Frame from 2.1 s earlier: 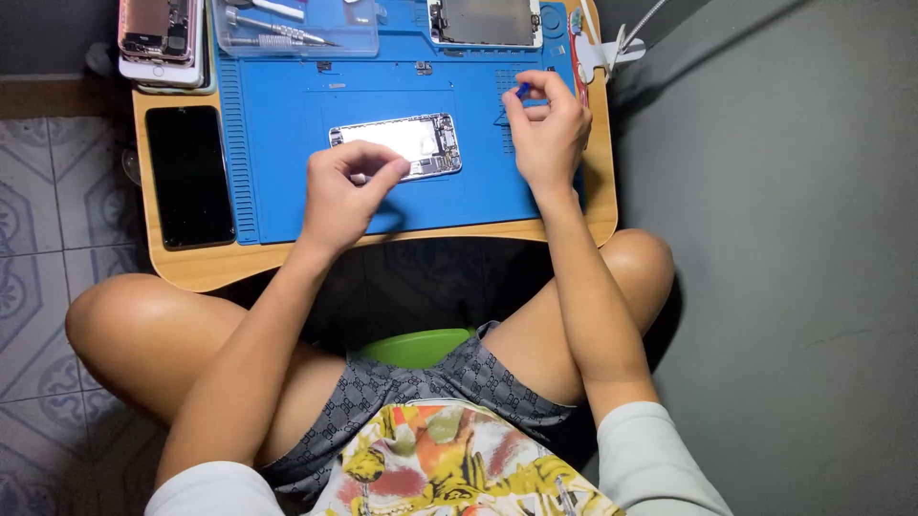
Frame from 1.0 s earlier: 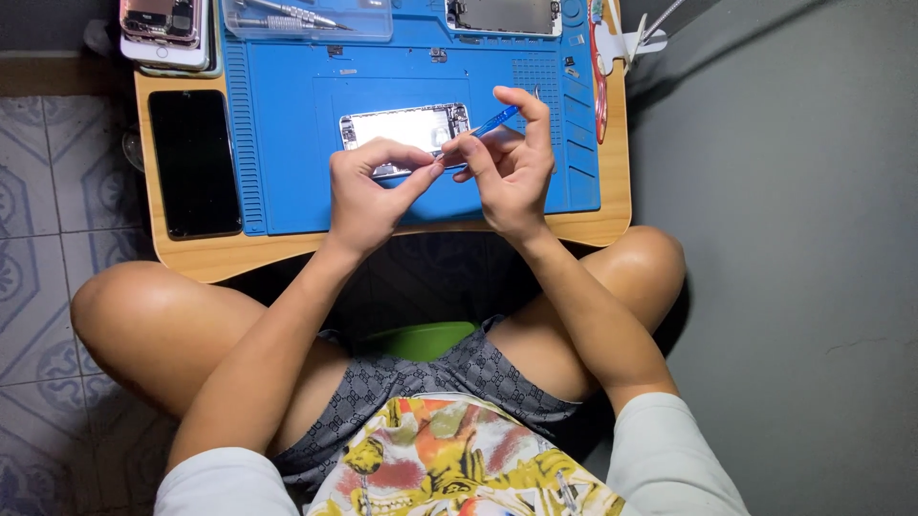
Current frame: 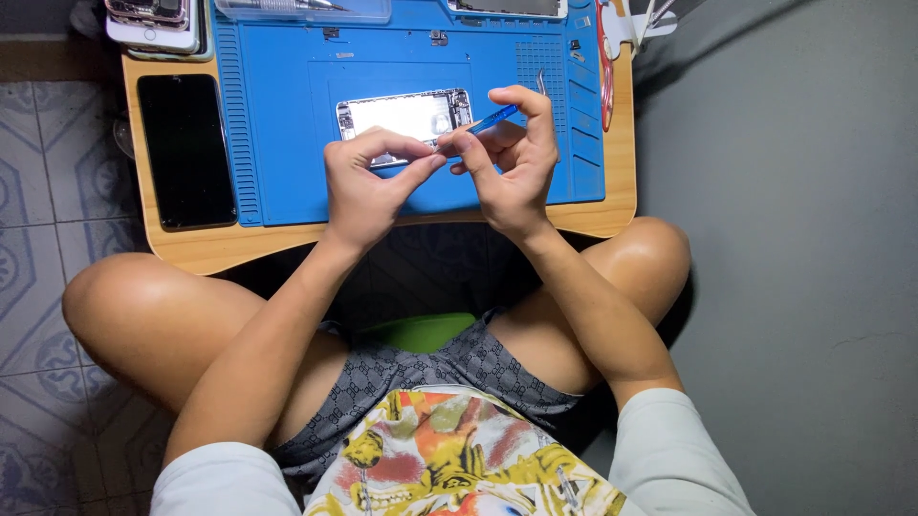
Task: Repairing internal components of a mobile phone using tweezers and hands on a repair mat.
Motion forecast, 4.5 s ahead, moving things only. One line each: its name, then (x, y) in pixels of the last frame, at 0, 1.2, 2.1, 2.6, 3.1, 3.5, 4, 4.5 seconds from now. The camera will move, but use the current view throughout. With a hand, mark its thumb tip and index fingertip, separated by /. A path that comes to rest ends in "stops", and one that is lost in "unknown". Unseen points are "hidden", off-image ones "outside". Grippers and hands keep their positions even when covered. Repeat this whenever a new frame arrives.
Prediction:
blue precision screwdriver: (483, 123) (476, 114) (434, 136) (430, 139) (426, 141) (428, 138) (427, 137) (425, 127)
left hand: (443, 154)/(433, 153) (415, 173)/(399, 147) (411, 159)/(398, 143) stops
right hand: (457, 136)/(490, 99) (454, 124)/(479, 89) (423, 145)/(426, 120) (423, 149)/(425, 123) (421, 151)/(421, 127) (421, 148)/(419, 123) (420, 139)/(415, 117) (419, 126)/(414, 104)

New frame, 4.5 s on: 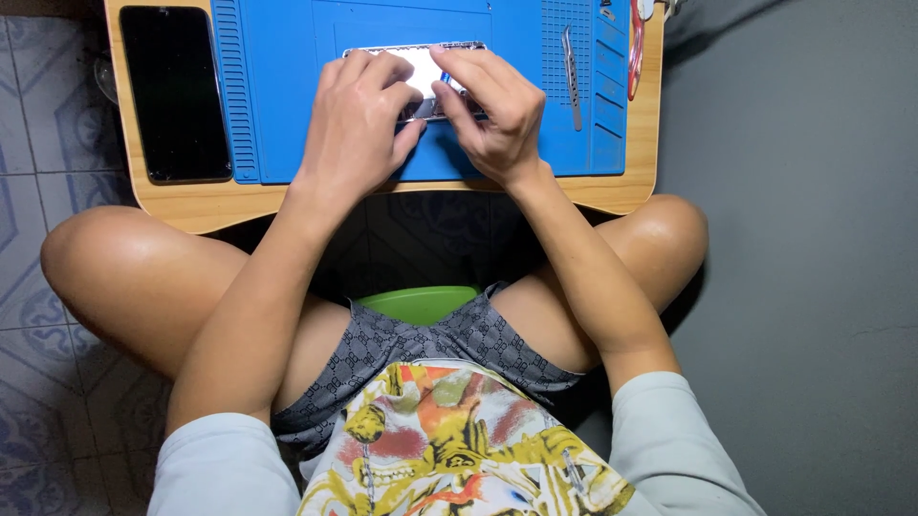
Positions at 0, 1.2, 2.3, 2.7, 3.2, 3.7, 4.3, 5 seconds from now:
right hand: (437, 80)/(434, 54) (445, 73)/(426, 57) (432, 83)/(446, 88) (431, 84)/(449, 94) (433, 84)/(443, 82) (438, 97)/(439, 79) (445, 89)/(451, 67) (443, 90)/(448, 70)

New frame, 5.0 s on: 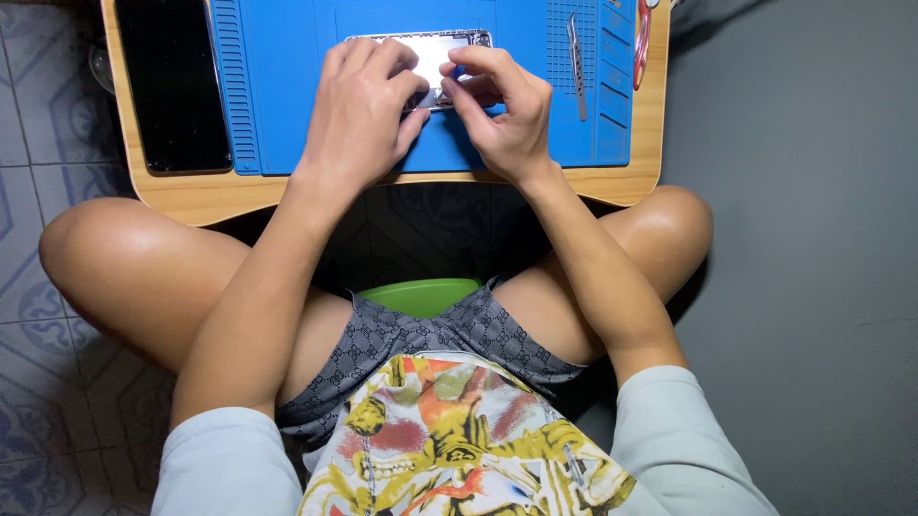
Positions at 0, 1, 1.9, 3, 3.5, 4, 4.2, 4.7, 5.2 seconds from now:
blue precision screwdriver: (453, 76) (445, 76) (450, 74) (454, 84) (454, 79) (459, 69) (473, 64) (543, 33) (556, 27)
left hand: (427, 108)/(416, 87) (425, 111)/(417, 87) (427, 109)/(416, 88) (426, 111)/(413, 89) (426, 109)/(413, 88) (423, 110)/(414, 88) (424, 110)/(413, 89) (426, 104)/(429, 102) (419, 114)/(424, 69)
right hand: (446, 78)/(452, 58) (438, 67)/(449, 76) (439, 66)/(456, 70) (442, 83)/(458, 85) (441, 75)/(455, 75) (450, 65)/(457, 49) (473, 59)/(481, 38) (562, 15)/outside (568, 15)/outside

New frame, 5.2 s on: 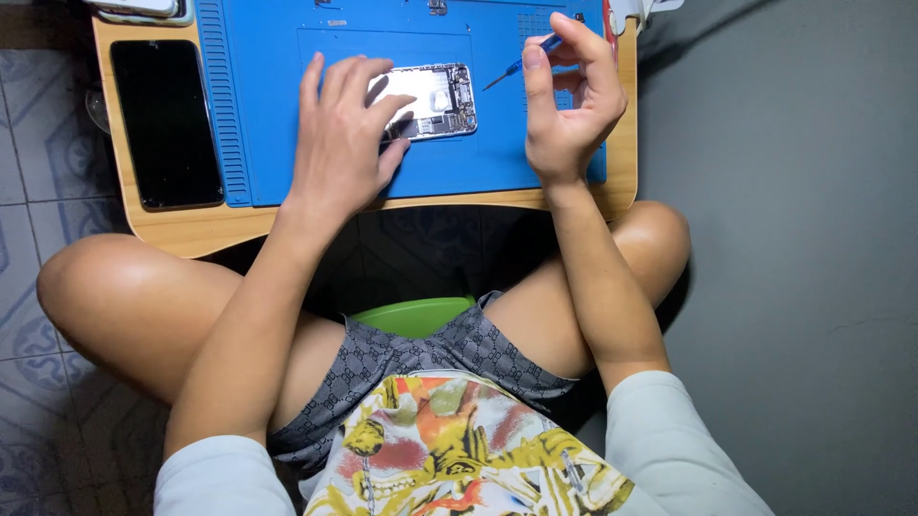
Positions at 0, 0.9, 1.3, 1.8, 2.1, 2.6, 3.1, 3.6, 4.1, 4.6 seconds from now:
opened phone chassis: (412, 105) (408, 101) (411, 103) (408, 101) (415, 79) (435, 118) (433, 110) (429, 124) (420, 125) (420, 126)
blue precision screwdriver: (525, 60) (521, 71) (517, 74) (561, 46) (542, 67) (516, 95) (497, 117) (487, 123) (477, 130) (477, 129)
left hand: (404, 141)/(406, 100) (406, 149)/(393, 83) (406, 148)/(398, 87) (407, 152)/(394, 77) (427, 120)/(385, 67) (434, 141)/(409, 76) (422, 141)/(400, 83) (410, 130)/(394, 91) (392, 112)/(388, 70) (408, 99)/(390, 65)
right hand: (536, 49)/(554, 24) (531, 61)/(541, 41) (527, 63)/(537, 43) (568, 50)/(558, 21) (474, 82)/(466, 86) (463, 112)/(457, 124) (462, 100)/(459, 113) (455, 115)/(460, 129) (444, 116)/(460, 131) (441, 120)/(457, 130)

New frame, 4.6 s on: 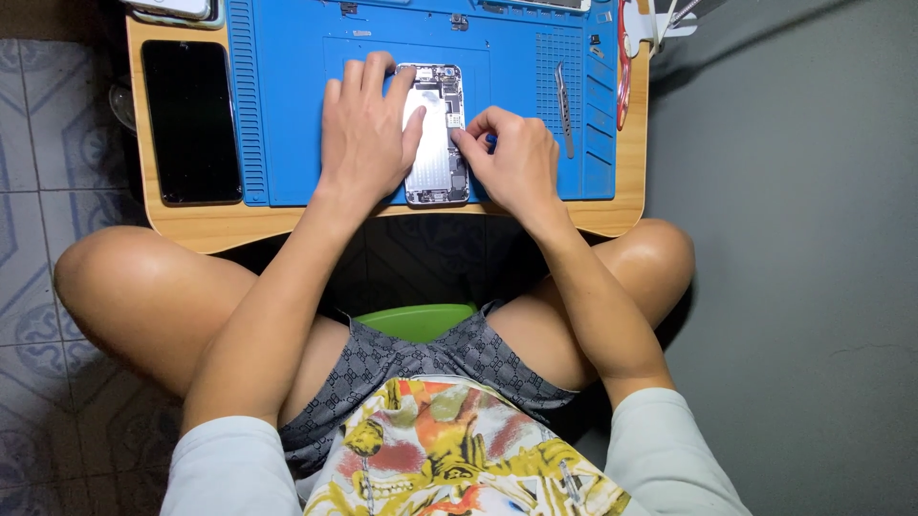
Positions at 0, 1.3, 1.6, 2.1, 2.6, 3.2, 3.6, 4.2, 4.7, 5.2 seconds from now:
opened phone chassis: (433, 135) (460, 104) (460, 108) (410, 58) (415, 62) (416, 62) (417, 58) (415, 58) (415, 74) (396, 85)
blue precision screwdriver: (489, 140) (546, 130) (546, 121) hidden hidden hidden hidden hidden outside outside
left hand: (423, 108)/(407, 75) (435, 144)/(435, 63) (405, 129)/(421, 117) (408, 96)/(394, 88) (413, 100)/(394, 89) (424, 121)/(391, 78) (425, 119)/(397, 73) (420, 120)/(402, 72) (422, 135)/(395, 91) (410, 134)/(380, 86)
right hand: (454, 130)/(469, 141) (484, 111)/(503, 110) (485, 92)/(497, 76) (453, 143)/(441, 133) (447, 143)/(431, 130) (449, 142)/(432, 129) (448, 121)/(453, 118) (442, 123)/(446, 111) outside outside

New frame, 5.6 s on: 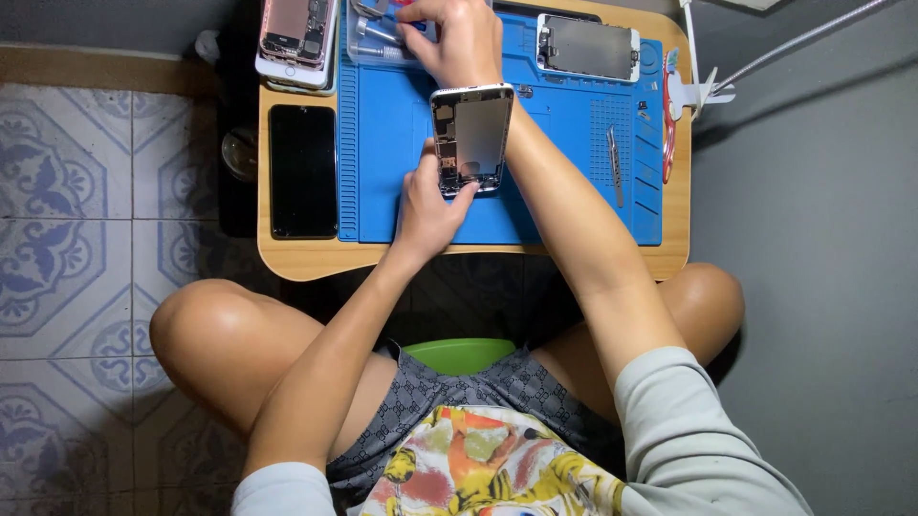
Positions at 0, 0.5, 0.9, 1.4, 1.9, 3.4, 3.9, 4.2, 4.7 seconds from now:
opened phone chassis: (470, 140) (465, 136) (465, 135) (466, 134) (470, 127) (471, 127) (478, 119) stops
metal tweezers: (614, 166) (614, 166) (614, 166) (614, 166) (614, 166) (614, 166) (614, 166) (614, 166) (633, 155)
left hand: (475, 182)/(455, 154) (475, 181)/(454, 159) (473, 179)/(452, 156) (474, 180)/(453, 157) (474, 175)/(452, 146) (479, 172)/(440, 120) (483, 171)/(443, 116) (485, 170)/(458, 119) (486, 171)/(443, 111)
right hand: (401, 24)/(404, 19) (400, 7)/(409, 3) (403, 4)/outside (398, 9)/(405, 6) outside/(546, 18) (435, 387)/(432, 373) (494, 300)/(494, 299) (609, 140)/(632, 134) (619, 142)/(630, 128)

